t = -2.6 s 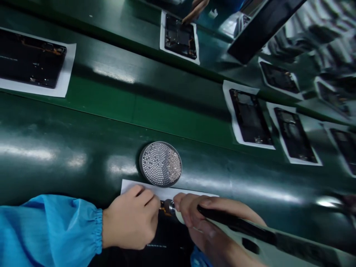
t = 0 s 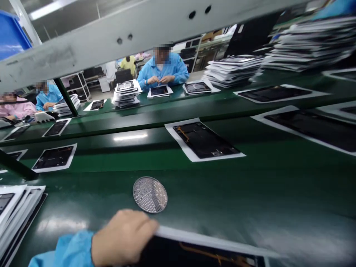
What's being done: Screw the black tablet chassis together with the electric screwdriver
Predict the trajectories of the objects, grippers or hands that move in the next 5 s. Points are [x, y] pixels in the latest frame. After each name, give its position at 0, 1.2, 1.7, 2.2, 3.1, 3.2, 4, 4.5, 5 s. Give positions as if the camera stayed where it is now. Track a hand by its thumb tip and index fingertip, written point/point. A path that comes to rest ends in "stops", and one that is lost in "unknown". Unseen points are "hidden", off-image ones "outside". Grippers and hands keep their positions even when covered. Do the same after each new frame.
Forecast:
white electric screwdriver: hidden hidden hidden hidden [240, 189] [242, 189] [235, 185] [257, 190] [258, 193]
black tablet chassis on white sheet: [195, 258] [124, 151] stops
black tablet chassis on white sheet: [204, 139] hidden [273, 172] [204, 243] [210, 250] [211, 250] [195, 236] [218, 243] [228, 254]

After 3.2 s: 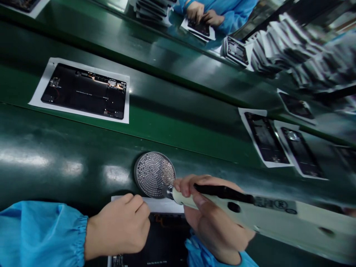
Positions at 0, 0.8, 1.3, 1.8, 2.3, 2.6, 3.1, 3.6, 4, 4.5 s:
white electric screwdriver: [267, 216] [269, 213] [274, 215] [267, 216] [264, 222] [279, 212] [272, 209] [270, 209] [271, 210] [272, 207]
black tablet chassis on white sheet: [159, 246] [146, 223] [165, 229] [166, 233] [167, 232] [165, 232] [168, 244] stops
left hand: [146, 221]/[140, 221] [145, 192]/[141, 192] [156, 205]/[149, 201] [163, 214]/[158, 207] [163, 213]/[160, 204] [159, 220]/[163, 205] [164, 234]/[166, 214] stops
right hand: [191, 189]/[202, 184] [190, 186]/[195, 178] [199, 192]/[205, 186] [196, 194]/[203, 188] [198, 198]/[204, 193] [208, 187]/[221, 181] [196, 188]/[210, 181] [196, 188]/[208, 183] [197, 187]/[210, 181] [204, 189]/[214, 179]

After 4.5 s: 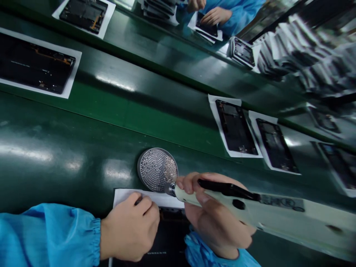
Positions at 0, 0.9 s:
white electric screwdriver: [273, 213] [250, 240]
left hand: [155, 232]/[158, 211] [155, 217]/[153, 208]
right hand: [201, 190]/[213, 181] [188, 212]/[194, 206]

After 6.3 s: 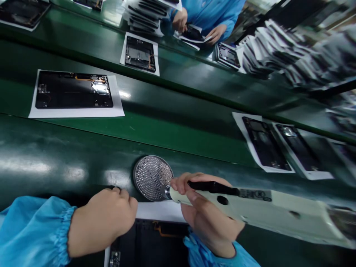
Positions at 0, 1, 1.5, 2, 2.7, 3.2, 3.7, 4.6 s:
white electric screwdriver: [256, 207] [239, 202] [251, 204] [251, 207] [253, 210] [255, 215] [245, 214] [248, 194]
black tablet chassis on white sheet: [153, 248] [145, 220] [140, 221] [140, 225] [149, 238] [152, 241] [144, 231] [153, 240]
left hand: [114, 213]/[124, 211] [111, 178]/[119, 184] [136, 189]/[135, 191] [144, 194]/[141, 193] [155, 218]/[149, 205] [158, 220]/[150, 207] [148, 214]/[147, 200] [154, 221]/[155, 203]
right hand: [188, 188]/[196, 182] [192, 183]/[197, 176] [187, 184]/[195, 176] [184, 186]/[191, 177] [185, 192]/[191, 183] [185, 193]/[191, 187] [194, 192]/[201, 183] [187, 180]/[194, 174]

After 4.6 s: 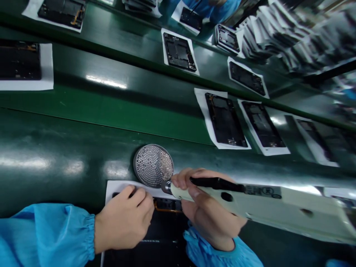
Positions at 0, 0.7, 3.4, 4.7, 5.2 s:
white electric screwdriver: [259, 203] [253, 238] outside outside outside
black tablet chassis on white sheet: [151, 237] [150, 241] [86, 96] [75, 91] [75, 91]
black tablet chassis on white sheet: [226, 119] [226, 119] [226, 119] [236, 256] hidden
left hand: [152, 218]/[152, 200] [148, 218]/[146, 206] [134, 101]/[134, 93] [157, 234]/[145, 211] outside/[214, 248]
right hand: [188, 183]/[197, 178] [182, 208]/[186, 198] [328, 178]/[326, 171] [285, 127]/[275, 136] unknown

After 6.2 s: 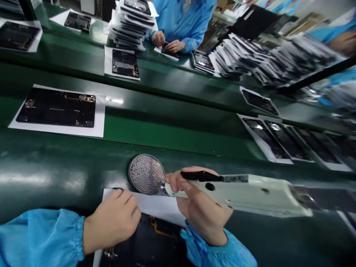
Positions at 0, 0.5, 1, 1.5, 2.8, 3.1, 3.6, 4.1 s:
white electric screwdriver: [236, 192] [235, 190] [266, 208] [237, 223] [233, 227] [257, 208] [238, 194] [255, 206]
black tablet chassis on white sheet: [149, 243] [155, 238] [157, 235] [147, 244] [150, 248] [153, 241] [152, 240] [151, 243]
left hand: [133, 213]/[131, 214] [137, 214]/[137, 217] [134, 210]/[135, 211] [147, 206]/[142, 206] [155, 223]/[148, 215] [154, 225]/[151, 211] [154, 229]/[153, 211] [151, 226]/[150, 212]
right hand: [181, 180]/[187, 173] [187, 183]/[190, 175] [215, 195]/[220, 181] [182, 206]/[184, 196] [178, 209]/[180, 203] [198, 191]/[204, 183] [188, 185]/[193, 177] [198, 192]/[204, 181]

